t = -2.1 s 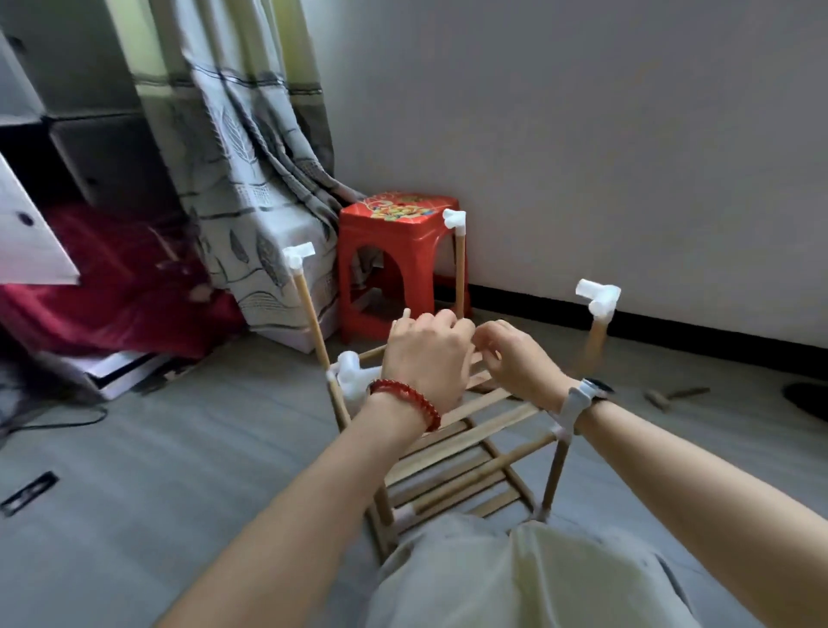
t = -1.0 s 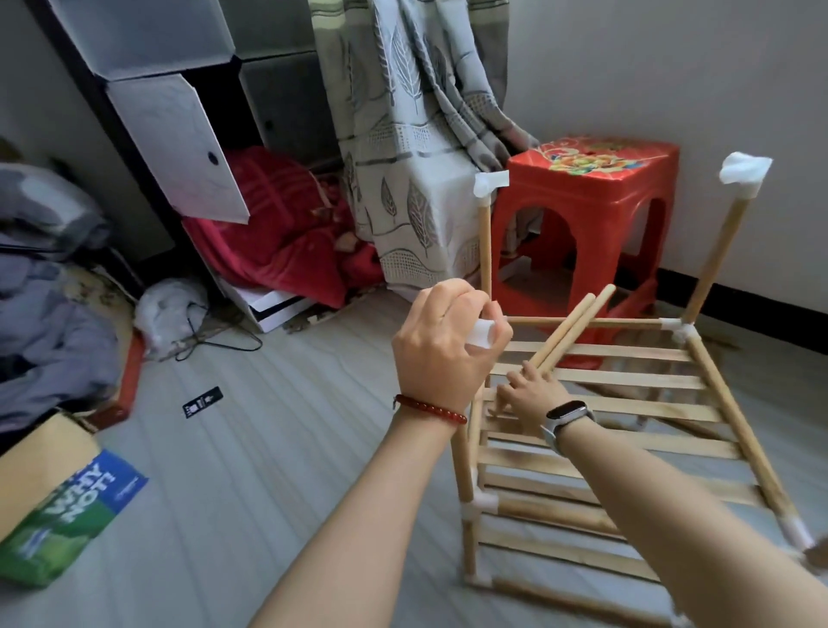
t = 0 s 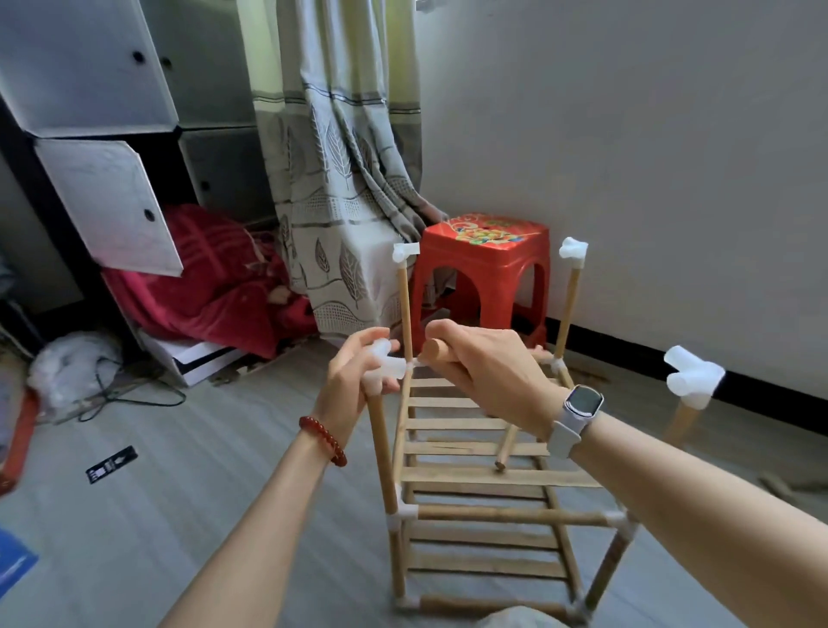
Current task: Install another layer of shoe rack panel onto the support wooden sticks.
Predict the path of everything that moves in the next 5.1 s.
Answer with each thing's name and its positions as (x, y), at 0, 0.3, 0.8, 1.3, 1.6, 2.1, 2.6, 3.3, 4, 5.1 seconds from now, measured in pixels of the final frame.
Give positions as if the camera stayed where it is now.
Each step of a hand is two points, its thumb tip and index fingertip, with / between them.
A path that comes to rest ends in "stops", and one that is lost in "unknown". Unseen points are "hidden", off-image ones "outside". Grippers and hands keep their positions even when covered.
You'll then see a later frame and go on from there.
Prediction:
wooden shoe rack frame: (485, 460) (488, 473) (488, 473) (490, 475) (487, 476) (489, 473) (488, 472) (489, 471) (479, 469) (546, 453)
wooden stick: (485, 354) (537, 381) (521, 369) (572, 396) (569, 395) (571, 383) (573, 386) (581, 366) (551, 369) (528, 363)
left hand: (386, 353)/(397, 334) (384, 344)/(394, 352) (374, 344)/(386, 347) (373, 344)/(383, 349) (372, 343)/(382, 348) (371, 344)/(381, 348) (371, 342)/(381, 347) (371, 340)/(382, 346) (369, 340)/(380, 348) (664, 355)/(665, 344)
right hand: (423, 352)/(432, 342) (433, 374)/(424, 352) (404, 332)/(392, 298) (440, 372)/(444, 367) (439, 376)/(438, 369) (437, 368)/(432, 357) (436, 372)/(434, 363) (436, 371)/(434, 361) (409, 372)/(409, 358) (692, 339)/(664, 353)

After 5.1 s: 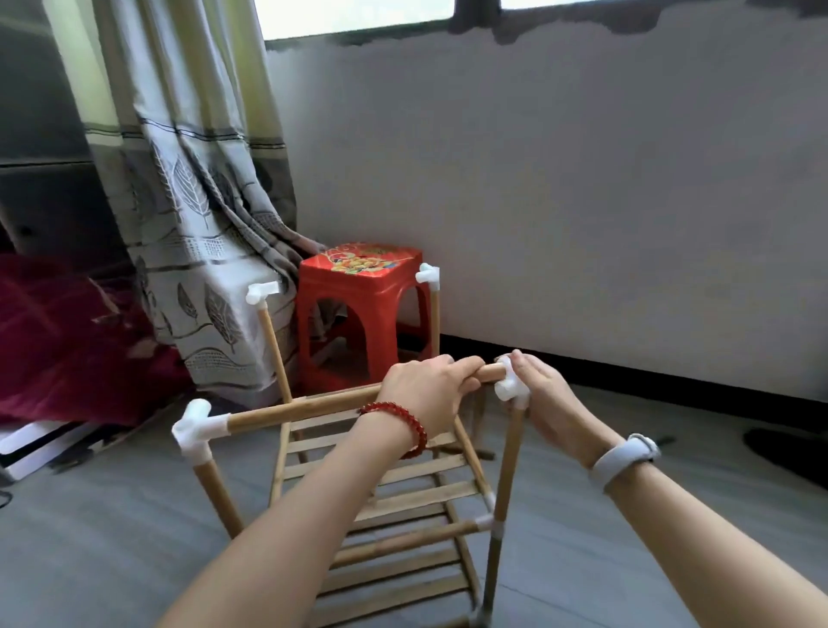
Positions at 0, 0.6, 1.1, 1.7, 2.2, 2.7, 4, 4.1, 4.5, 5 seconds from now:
wooden shoe rack frame: (395, 479) (390, 489) (391, 491) (393, 494) (372, 492) (369, 489) (316, 534) stops
wooden stick: (369, 395) (370, 406) (364, 407) (353, 410) (354, 408) (350, 401) (100, 421) stops
wooden stick: (335, 487) (335, 487) (335, 487) (335, 487) (335, 487) (335, 487) (329, 471) (342, 462) (367, 452) (345, 387)
left hand: (478, 369)/(483, 358) (476, 383)/(481, 376) (475, 388)/(467, 379) (472, 387)/(465, 387) (316, 380)/(307, 401) (213, 383)/(228, 390) (262, 397)/(246, 401) (300, 398)/(293, 399) (295, 447)/(302, 448) (281, 388)/(283, 366)
right hand: (505, 350)/(487, 365) (513, 349)/(492, 361) (497, 352)/(494, 363) (491, 357)/(471, 362) (464, 343)/(470, 367) (466, 352)/(465, 378) (371, 451)/(362, 453) (373, 460)/(362, 447) (392, 461)/(375, 435) (349, 404)/(356, 408)

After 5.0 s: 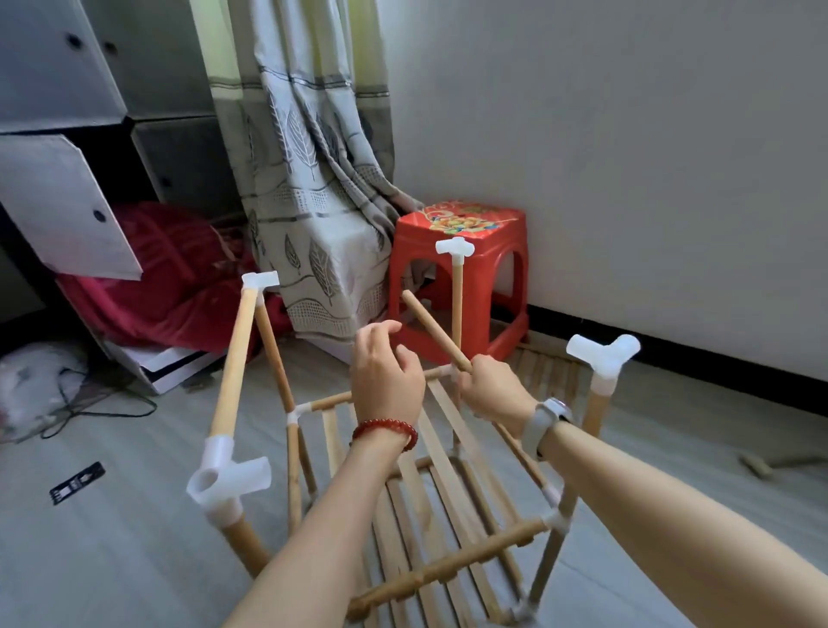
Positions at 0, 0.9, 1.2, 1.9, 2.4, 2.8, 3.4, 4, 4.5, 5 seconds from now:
wooden shoe rack frame: (427, 499) (427, 461) (473, 489) (489, 508) (490, 506) (494, 509) (460, 460) (441, 478) (417, 498) (427, 433)
wooden stick: (455, 352) (770, 299) (756, 311) (783, 330) (705, 340) (695, 334) (673, 315) (570, 306) (537, 311) (541, 285)
left hand: (396, 346)/(399, 324) (654, 364)/(627, 354) (694, 444)/(686, 417) (731, 432)/(645, 419) (698, 448)/(616, 408) (714, 448)/(623, 416) (642, 475)/(636, 463) (647, 491)/(651, 496) (472, 390)/(447, 386) (393, 300)/(384, 290)
right hand: (459, 370)/(463, 375) (760, 316)/(759, 327) (752, 328)/(744, 335) (758, 317)/(740, 335) (686, 335)/(682, 348) (665, 335)/(662, 360) (642, 313)/(660, 320) (554, 310)/(569, 318) (520, 328)/(534, 332) (544, 293)/(545, 287)

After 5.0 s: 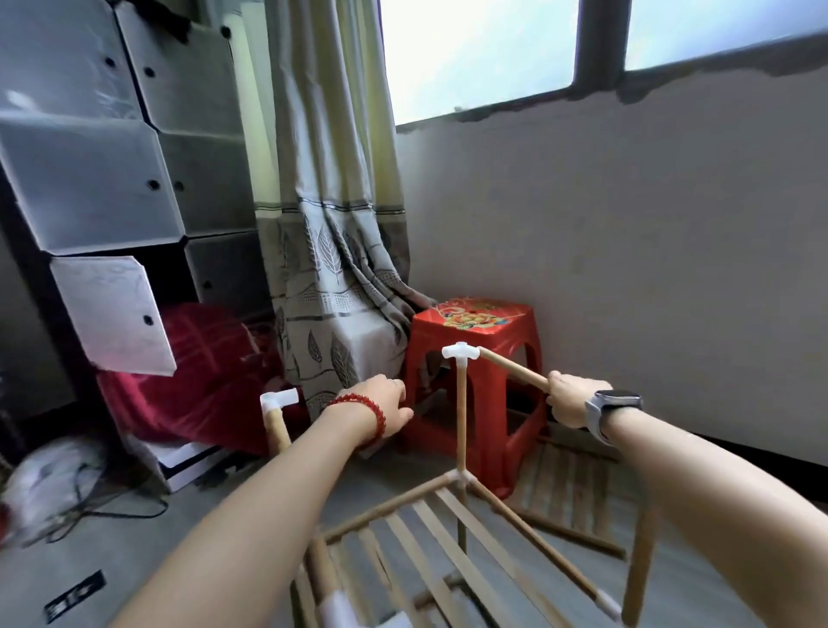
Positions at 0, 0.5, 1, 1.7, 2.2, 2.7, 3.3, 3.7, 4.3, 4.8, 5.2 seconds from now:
wooden shoe rack frame: (446, 544) (503, 486) (504, 485) (502, 525) (539, 615) outside (679, 623) outside outside outside outside
wooden stick: (550, 386) (518, 356) (500, 355) (488, 363) (488, 363) (488, 363) (488, 363) (612, 466) (746, 507) outside outside
left hand: (411, 405)/(402, 395) (420, 358)/(412, 346) (411, 379)/(420, 344) (397, 367)/(396, 340) (398, 403)/(394, 366) (394, 408)/(393, 378) (525, 452)/(519, 430) (679, 582)/(742, 537) outside outside outside
right hand: (552, 394)/(553, 388) (522, 360)/(514, 351) (479, 374)/(456, 341) (455, 401)/(445, 390) (333, 560)/(358, 582) outside outside outside outside outside outside

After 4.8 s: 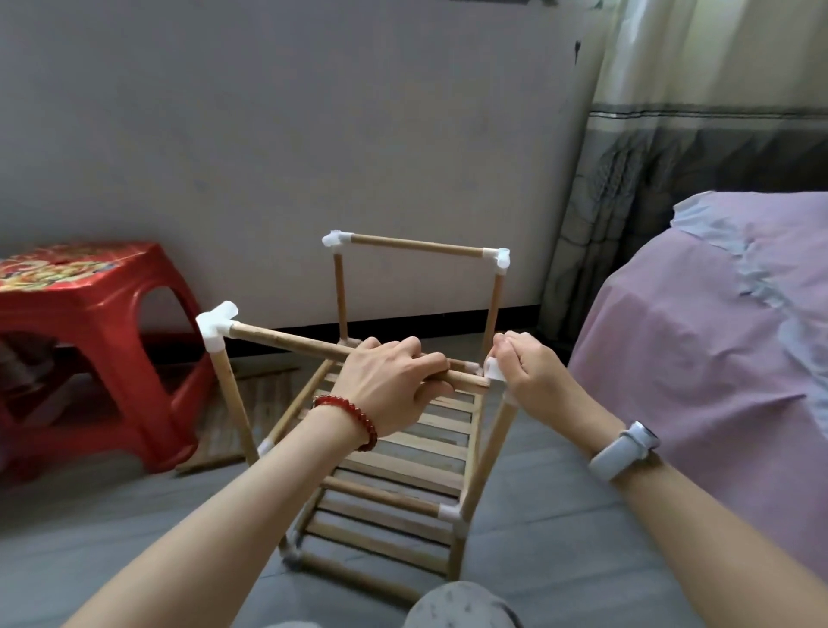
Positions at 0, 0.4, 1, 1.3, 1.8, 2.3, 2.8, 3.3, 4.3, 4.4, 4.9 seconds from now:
wooden shoe rack frame: (395, 453) (394, 454) (385, 450) (389, 449) (388, 453) (386, 452) (384, 454) (378, 435) (439, 437) stops
wooden stick: (360, 356) (353, 352) (340, 347) (337, 346) (339, 345) (335, 352) (329, 345) (344, 346) (474, 321) stops
left hand: (451, 375)/(447, 363) (440, 368)/(438, 356) (425, 364)/(430, 354) (422, 363)/(426, 353) (431, 364)/(426, 360) (423, 331)/(394, 366) (422, 322)/(392, 358) (233, 298)/(219, 281) (152, 379)/(164, 373) (105, 429)/(120, 421) (174, 572)/(148, 553)
right hand: (494, 335)/(492, 371) (490, 335)/(497, 371) (468, 336)/(480, 373) (464, 335)/(474, 374) (459, 328)/(450, 361) (477, 319)/(454, 329) (461, 308)/(439, 320) (412, 324)/(431, 359) (189, 309)/(181, 296) (131, 363)/(120, 353) (249, 474)/(250, 461)

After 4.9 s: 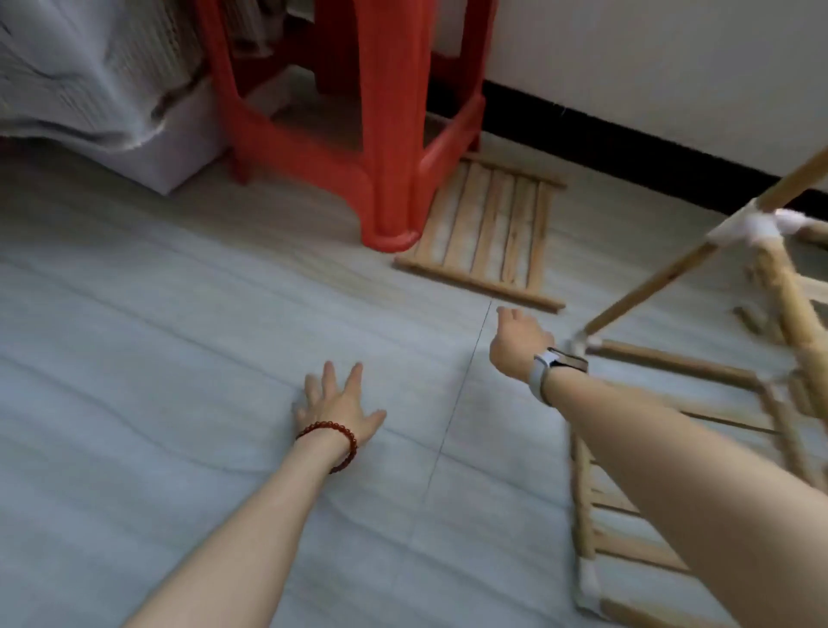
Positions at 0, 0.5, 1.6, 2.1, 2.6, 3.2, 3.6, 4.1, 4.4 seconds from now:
wooden shoe rack frame: (724, 427) (724, 427) (724, 427) (724, 427) (794, 400) outside outside hidden hidden
slatted wooden panel: (486, 229) (482, 252) (498, 563) hidden hidden hidden hidden hidden hidden
left hand: (382, 404)/(354, 358) (418, 410)/(375, 355) unknown
right hand: (502, 333)/(500, 311) (489, 323)/(480, 312) outside unknown

